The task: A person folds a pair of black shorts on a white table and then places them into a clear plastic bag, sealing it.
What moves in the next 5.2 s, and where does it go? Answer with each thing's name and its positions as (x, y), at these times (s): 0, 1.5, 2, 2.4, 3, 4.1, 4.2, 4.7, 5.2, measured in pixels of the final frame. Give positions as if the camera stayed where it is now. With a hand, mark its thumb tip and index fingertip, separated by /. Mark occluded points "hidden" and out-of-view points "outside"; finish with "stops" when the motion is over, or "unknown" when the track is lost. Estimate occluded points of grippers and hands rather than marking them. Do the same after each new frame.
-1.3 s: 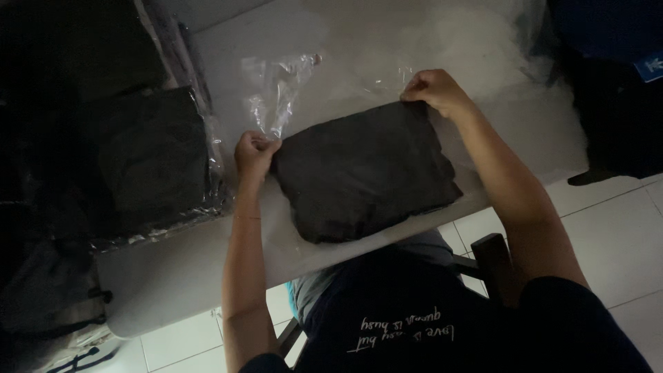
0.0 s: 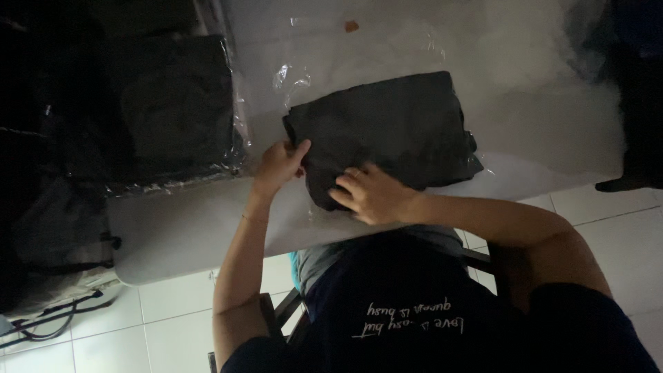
folded black shorts in clear plastic bag: (383, 137) (382, 121) (384, 118) (382, 120) (380, 119) (370, 140) (373, 137) (381, 142) (378, 133)
left hand: (310, 140)/(295, 152) (331, 155)/(320, 143) (340, 158)/(328, 153) (341, 166)/(325, 159) (340, 160)/(329, 157) (300, 206)/(303, 185) (295, 184)/(295, 173) (293, 99)/(285, 115) (256, 103)/(259, 99)
right hand: (349, 208)/(336, 190) (349, 152)/(347, 144) (345, 152)/(347, 149) (355, 180)/(351, 147) (352, 168)/(349, 144) (369, 185)/(352, 164) (367, 181)/(353, 162) (421, 59)/(431, 64) (482, 47)/(497, 45)

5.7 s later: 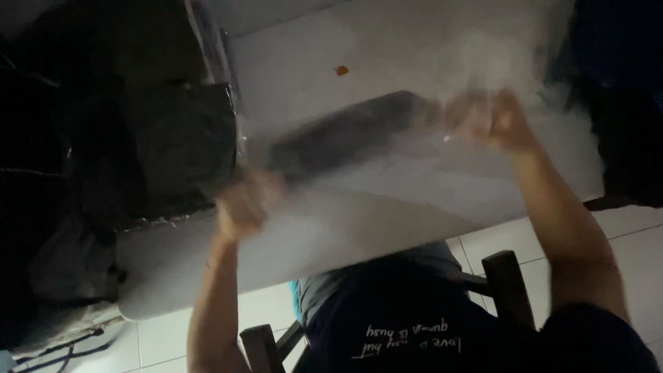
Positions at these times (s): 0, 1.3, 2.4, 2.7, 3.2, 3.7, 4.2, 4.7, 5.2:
folded black shorts in clear plastic bag: (350, 140) (363, 149) (360, 146) (365, 145) (370, 148) (366, 148) stops
left hand: (268, 213)/(265, 215) (316, 155)/(291, 129) (301, 216)/(316, 213) (357, 184)/(361, 155) (375, 187)/(365, 148) (371, 185)/(362, 151) (317, 142)/(295, 124) (291, 135)/(272, 137) (292, 139)/(271, 131)
right hand: (463, 137)/(472, 127) (398, 118)/(404, 82) (452, 164)/(429, 169) (458, 205)/(441, 200) (429, 147)/(416, 132) (391, 105)/(402, 80) (389, 104)/(408, 80) stops

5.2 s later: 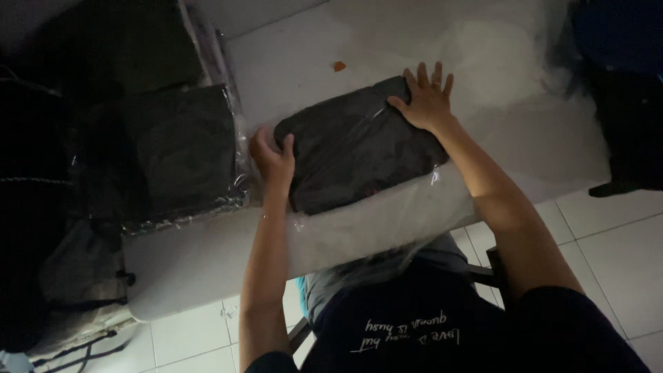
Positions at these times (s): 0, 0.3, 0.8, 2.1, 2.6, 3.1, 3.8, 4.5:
left hand: (290, 136)/(268, 130) (326, 158)/(326, 147) (310, 220)/(313, 212) (291, 213)/(297, 209) (280, 175)/(286, 174) (273, 167)/(277, 169) (295, 162)/(276, 156) (327, 158)/(324, 132)
right hand: (389, 97)/(406, 69) (393, 101)/(408, 72) (438, 175)/(441, 181) (453, 167)/(444, 156) (436, 130)/(438, 130) (436, 118)/(441, 122) (428, 125)/(446, 117) (380, 151)/(376, 137)

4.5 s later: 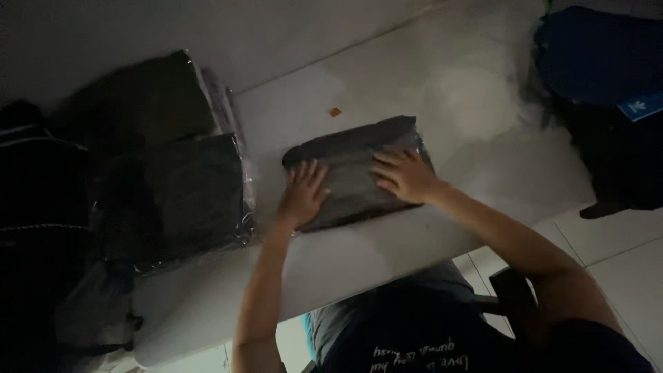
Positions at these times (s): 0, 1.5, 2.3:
folded black shorts in clear plastic bag: (358, 173) (356, 151) (362, 170)
left hand: (329, 190)/(326, 167) (273, 154)/(275, 161) (336, 169)/(318, 152)
right hand: (379, 181)/(374, 168) (434, 106)/(431, 121) (377, 137)/(381, 121)

